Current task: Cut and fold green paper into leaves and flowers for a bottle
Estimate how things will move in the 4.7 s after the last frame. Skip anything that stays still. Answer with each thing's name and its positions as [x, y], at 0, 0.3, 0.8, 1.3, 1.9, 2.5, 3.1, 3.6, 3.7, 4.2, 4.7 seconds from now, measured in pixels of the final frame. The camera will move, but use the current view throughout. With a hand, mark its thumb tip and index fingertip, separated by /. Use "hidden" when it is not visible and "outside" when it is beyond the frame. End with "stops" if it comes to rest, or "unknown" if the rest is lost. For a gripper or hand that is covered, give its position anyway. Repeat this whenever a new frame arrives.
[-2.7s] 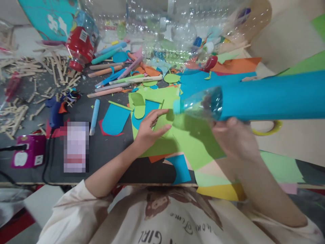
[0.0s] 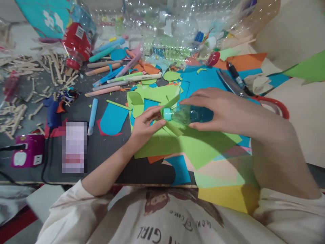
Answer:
plastic bottle wrapped in blue paper: [209, 116] [209, 116] [208, 120] [208, 119] [207, 122] [207, 123] [205, 123] [204, 120] stops
light green paper strip: [170, 123] [169, 122] [169, 126] [168, 125] [166, 130] [166, 131] [164, 132] [163, 129] stops
left hand: [167, 121]/[166, 109] [167, 123]/[166, 110] [168, 128]/[166, 113] [170, 130]/[168, 114] [173, 133]/[169, 116] [174, 135]/[173, 115] [173, 134]/[173, 117] [174, 133]/[171, 115] [174, 132]/[170, 114] stops
right hand: [187, 124]/[177, 108] [187, 126]/[177, 108] [185, 130]/[178, 113] [187, 130]/[183, 110] [186, 133]/[180, 112] [183, 135]/[180, 121] [180, 136]/[177, 123] [180, 133]/[176, 119] [178, 131]/[174, 117] [173, 131]/[172, 114] [174, 130]/[173, 113]

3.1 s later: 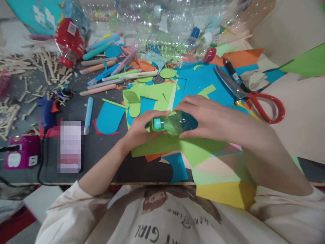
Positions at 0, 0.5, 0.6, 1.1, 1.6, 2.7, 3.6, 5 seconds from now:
light green paper strip: [160, 130] [160, 128] [160, 127] [160, 127] [160, 126] [162, 126] [161, 127] [160, 121]
left hand: [169, 133]/[169, 115] [170, 131]/[168, 113] [170, 130]/[167, 113] [170, 129]/[165, 113] [170, 128]/[166, 111] [168, 126]/[163, 114] [169, 127]/[164, 115] [154, 112]/[152, 106]
right hand: [176, 134]/[174, 121] [176, 131]/[172, 117] [175, 129]/[170, 115] [170, 129]/[169, 112] [171, 128]/[170, 111] [177, 136]/[174, 109] [170, 130]/[171, 112] [168, 124]/[173, 105]

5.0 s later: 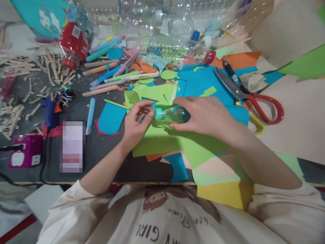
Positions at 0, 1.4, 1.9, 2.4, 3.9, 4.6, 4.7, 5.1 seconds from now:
plastic bottle wrapped in blue paper: [202, 115] [204, 116] [204, 114] [203, 115] [210, 114] [207, 113] stops
left hand: [155, 112]/[153, 107] [156, 112]/[153, 114] [158, 110]/[156, 113] [153, 113]/[152, 115] [157, 121]/[159, 125] [162, 120]/[157, 122] [163, 121]/[157, 121] [159, 119]/[158, 122]

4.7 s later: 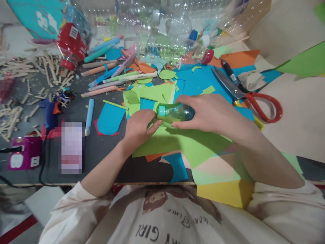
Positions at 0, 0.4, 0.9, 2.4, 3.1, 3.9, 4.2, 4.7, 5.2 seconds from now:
left hand: [162, 120]/[156, 121] [157, 119]/[157, 121] [155, 119]/[156, 125] [157, 110]/[151, 118] [160, 111]/[152, 116] [159, 111]/[152, 116] [160, 112]/[151, 116] [160, 112]/[151, 116] [157, 111]/[152, 116]

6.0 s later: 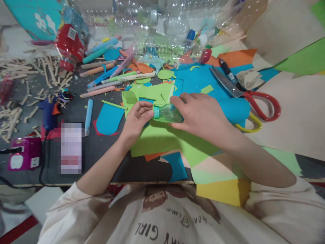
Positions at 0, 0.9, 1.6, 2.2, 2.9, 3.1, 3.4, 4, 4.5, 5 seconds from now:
left hand: [156, 111]/[151, 108] [158, 112]/[150, 117] [152, 117]/[148, 121] [150, 117]/[147, 123] [158, 112]/[149, 118] [158, 112]/[149, 118] [160, 113]/[148, 119] [160, 113]/[150, 118] [161, 112]/[151, 119] [159, 113]/[153, 110]
right hand: [172, 122]/[172, 106] [174, 120]/[173, 106] [172, 123]/[167, 107] [172, 125]/[165, 110] [173, 120]/[170, 105] [171, 121]/[171, 105] [171, 120]/[170, 105] [172, 120]/[171, 104] stops

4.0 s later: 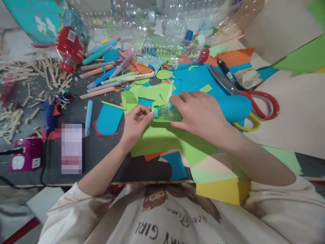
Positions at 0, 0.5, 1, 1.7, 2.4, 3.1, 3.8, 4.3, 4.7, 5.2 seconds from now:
plastic bottle wrapped in blue paper: [204, 109] [204, 109] [206, 108] [206, 109] [208, 110] [221, 76] [201, 68] stops
light green paper strip: [159, 119] [159, 119] [159, 119] [159, 120] [161, 120] [160, 114] [164, 115] [164, 117] [167, 121] [166, 122]
black pen: [229, 74] [229, 74] [229, 74] [229, 74] [229, 74] [229, 74] [229, 74] [226, 80] [215, 91] [189, 118]
left hand: [159, 112]/[149, 118] [160, 112]/[150, 119] [158, 112]/[152, 110] [158, 115]/[151, 112] [160, 116]/[154, 113] [156, 117]/[146, 113] [161, 126]/[162, 116] [164, 128]/[163, 114] [166, 131]/[165, 116] [168, 131]/[164, 116]
right hand: [171, 120]/[170, 103] [172, 119]/[171, 103] [172, 120]/[172, 104] [172, 121]/[170, 104] [175, 121]/[172, 107] [186, 98]/[181, 86] [220, 76]/[220, 76] [227, 72]/[241, 55] unknown

